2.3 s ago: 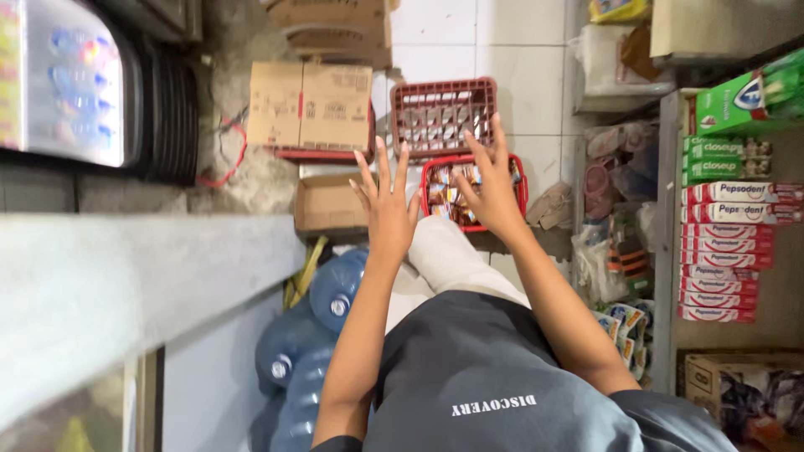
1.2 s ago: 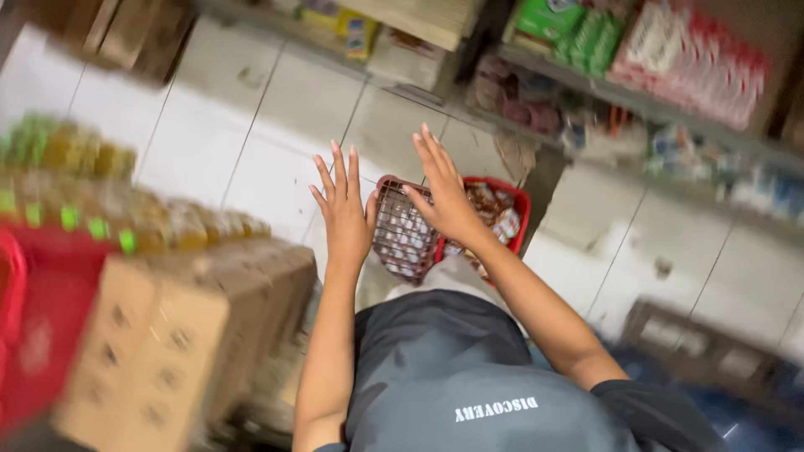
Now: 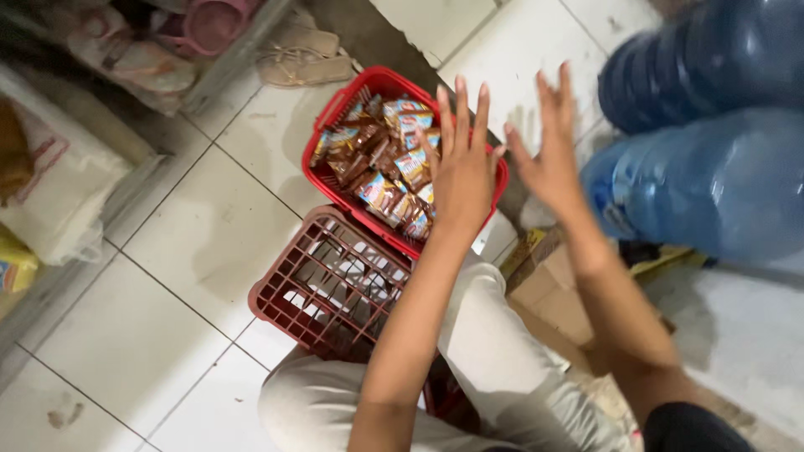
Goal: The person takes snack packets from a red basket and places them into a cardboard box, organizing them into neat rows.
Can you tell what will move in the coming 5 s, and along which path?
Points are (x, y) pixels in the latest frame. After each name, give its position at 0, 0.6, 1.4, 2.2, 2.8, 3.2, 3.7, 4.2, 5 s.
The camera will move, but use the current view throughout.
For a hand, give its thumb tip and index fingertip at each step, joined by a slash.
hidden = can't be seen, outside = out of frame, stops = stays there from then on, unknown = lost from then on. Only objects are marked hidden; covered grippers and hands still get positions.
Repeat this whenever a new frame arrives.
shallow open cardboard box: (553, 299) (553, 299) (588, 254) (647, 318) (269, 314) (281, 279) (263, 274) (264, 286) (266, 293)
left hand: (502, 146)/(483, 87) (563, 208)/(558, 164) (508, 251)/(502, 215) (492, 221)/(488, 199) (203, 354)/(164, 341) (232, 319)/(200, 309) (225, 313)/(185, 305) (255, 341)/(201, 316) (259, 341)/(196, 327)
right hand: (508, 127)/(541, 71) (592, 216)/(620, 178) (614, 219)/(598, 198) (714, 235)/(715, 221) (300, 215)/(321, 197) (341, 245)/(330, 223) (325, 245)/(311, 219) (328, 254)/(303, 224) (321, 250)/(292, 225)

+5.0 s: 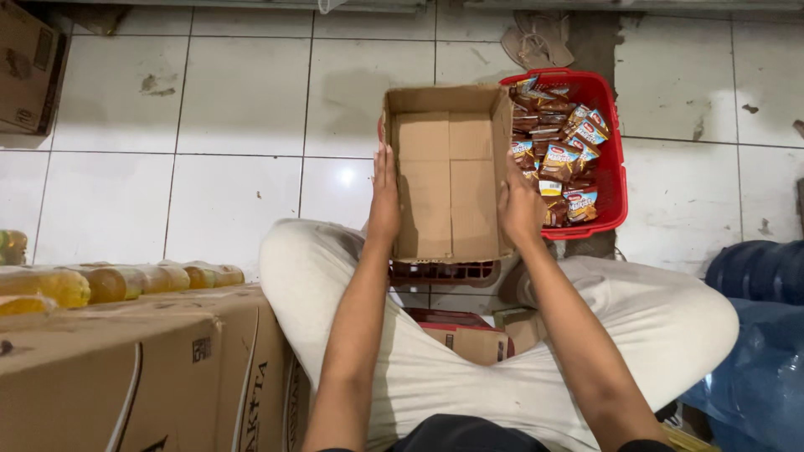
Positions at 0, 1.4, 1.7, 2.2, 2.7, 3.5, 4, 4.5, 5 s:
shallow open cardboard box: (448, 173) (463, 187) stops
left hand: (396, 198)/(388, 145) (459, 192)/(470, 145) (548, 158)/(560, 118) (543, 138)/(541, 105) (547, 133)/(540, 99) (542, 131)/(536, 99) (541, 133)/(534, 104) stops
right hand: (506, 187)/(514, 152) (559, 184)/(582, 153) (581, 159)/(623, 118) (536, 130)/(537, 96) (542, 131)/(537, 97) (539, 157)/(539, 118) (550, 136)/(586, 127) (561, 140)/(576, 138) (528, 142)/(540, 138)

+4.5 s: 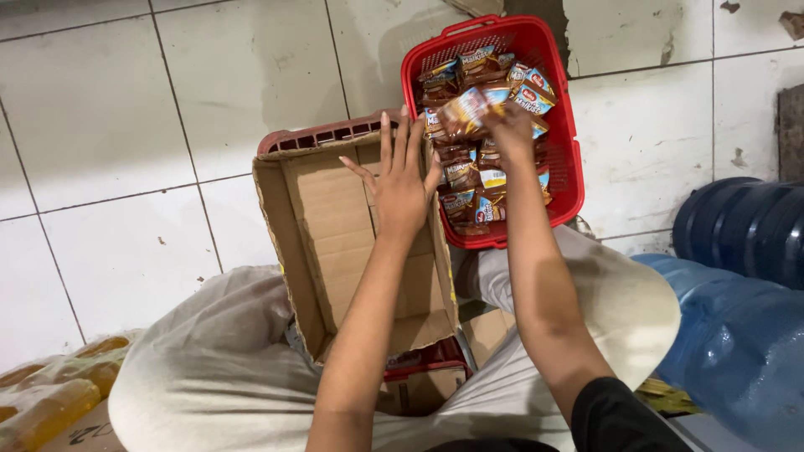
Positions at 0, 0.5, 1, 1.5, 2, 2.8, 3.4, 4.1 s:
brown and blue Malkist packet: hidden hidden hidden hidden hidden (455, 127) (538, 132) (591, 161)
left hand: (435, 155)/(417, 119) (435, 152)/(415, 116) (426, 164)/(389, 112) (333, 258)/(311, 219) (445, 279)/(452, 237) (454, 271)/(456, 226) (443, 278)/(442, 244) (386, 264)/(384, 238)
right hand: (481, 116)/(502, 103) (440, 131)/(458, 113) (452, 153)/(474, 138) (502, 170)/(512, 160) (444, 143)/(490, 132) (433, 137)/(464, 130) (517, 144)/(568, 132) (570, 174)/(579, 138)

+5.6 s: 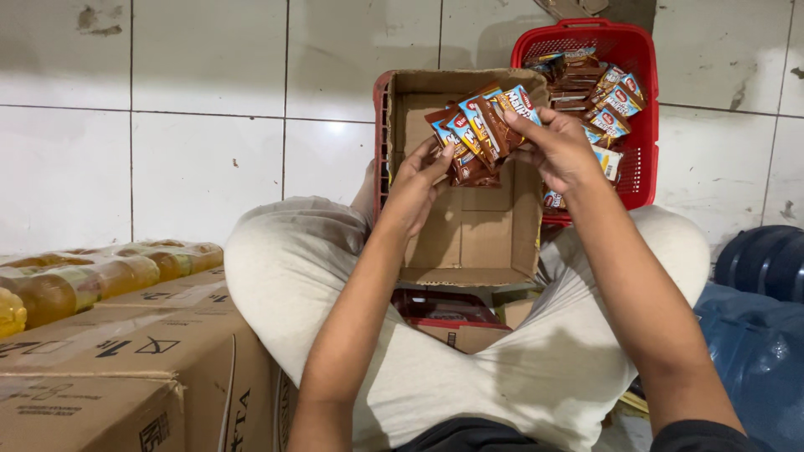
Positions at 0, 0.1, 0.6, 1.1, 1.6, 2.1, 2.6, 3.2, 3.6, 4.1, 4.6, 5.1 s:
brown and blue Malkist packet: (510, 118) (508, 118) (497, 123) (525, 157) (504, 127) (431, 99) (433, 96) (424, 87) stops
brown and blue Malkist packet: (479, 129) (478, 129) (453, 142) (414, 144) (393, 134) (392, 127) (404, 123) (471, 139) (476, 113) (434, 105) stops
brown and blue Malkist packet: hidden hidden hidden hidden hidden hidden hidden (432, 142) (369, 123) (368, 116) (363, 112) (374, 119)
brown and blue Malkist packet: (460, 146) (460, 145) (440, 148) (408, 153) (394, 146) (392, 139) (401, 134) (428, 156) (371, 137) (371, 129) (368, 125) (376, 132)
left hand: (448, 148)/(452, 134) (448, 149)/(450, 137) (452, 150)/(429, 132) (418, 153)/(385, 141) (393, 144)/(378, 139) (392, 137)/(377, 136) (404, 133)/(385, 127) (439, 158)/(419, 133) (365, 135)/(347, 128) (353, 125)/(352, 131) (351, 125)/(350, 132) (363, 131)/(359, 134)
right hand: (514, 118)/(510, 109) (510, 119)/(505, 113) (496, 129)/(492, 115) (523, 160)/(541, 151) (506, 134)/(516, 114) (432, 109)/(449, 99) (440, 108)/(462, 94) (484, 145)/(479, 135) (478, 125)/(486, 115) (436, 119)/(451, 108) (425, 112)/(450, 97) (434, 119)/(460, 103)

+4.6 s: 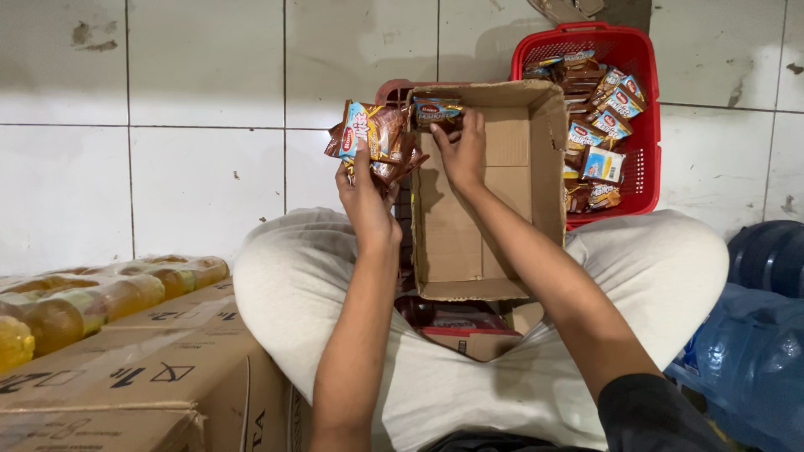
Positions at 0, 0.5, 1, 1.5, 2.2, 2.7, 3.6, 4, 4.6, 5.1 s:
brown and blue Malkist packet: (371, 132) (382, 140) (466, 154) (467, 124) (437, 119) (436, 127) stops
brown and blue Malkist packet: hidden hidden hidden (406, 169) (424, 163) (416, 160) (435, 137) (436, 130) (438, 140) (438, 140)
brown and blue Malkist packet: hidden hidden hidden hidden hidden hidden (428, 182) (436, 180) (427, 170) (507, 202)
brown and blue Malkist packet: (376, 146) (384, 153) (445, 168) (412, 171) (426, 172) (420, 159) (430, 187) (439, 185) (437, 175) (502, 207)
left hand: (360, 148)/(357, 151) (372, 154)/(366, 155) (443, 163)/(430, 145) (391, 161)/(388, 157) (413, 164)/(400, 159) (417, 161)/(391, 143) (417, 174)/(404, 166) (423, 173)/(414, 166) (419, 170)/(406, 156) (496, 205)/(478, 177)
right hand: (431, 127)/(456, 112) (440, 135)/(466, 117) (495, 159)/(489, 143) (471, 142)/(481, 127) (445, 130)/(459, 119) (465, 132)/(448, 136) (442, 143)/(459, 129) (456, 143)/(457, 117) (483, 147)/(477, 147) (511, 205)/(517, 183)

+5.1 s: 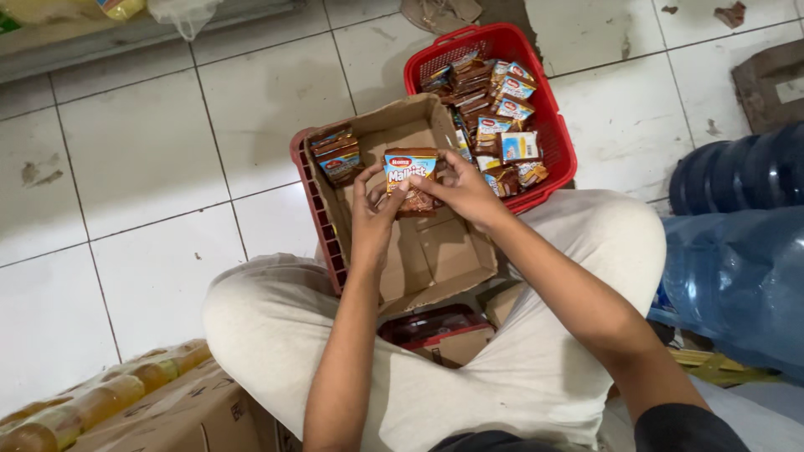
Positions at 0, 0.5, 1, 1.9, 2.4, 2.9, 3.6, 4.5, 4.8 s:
brown and blue Malkist packet: (411, 177) (453, 186) (405, 161) (341, 140) (348, 139) (338, 142) stops
brown and blue Malkist packet: (412, 183) (389, 184) (328, 177) (345, 180) (344, 176) (353, 164) stops
left hand: (401, 182)/(383, 164) (375, 187)/(373, 176) (311, 188)/(313, 179) (329, 184)/(328, 180) (326, 179)/(325, 172) (334, 166)/(332, 157) (340, 186)/(312, 153) (342, 187)/(322, 152) (342, 180)/(321, 149)
right hand: (417, 179)/(422, 160) (458, 183)/(458, 171) (410, 163)/(419, 146) (354, 146)/(366, 124) (371, 161)/(370, 116) (380, 144)/(378, 158) (364, 165)/(369, 153) (356, 163)/(365, 127) (350, 169)/(368, 116)

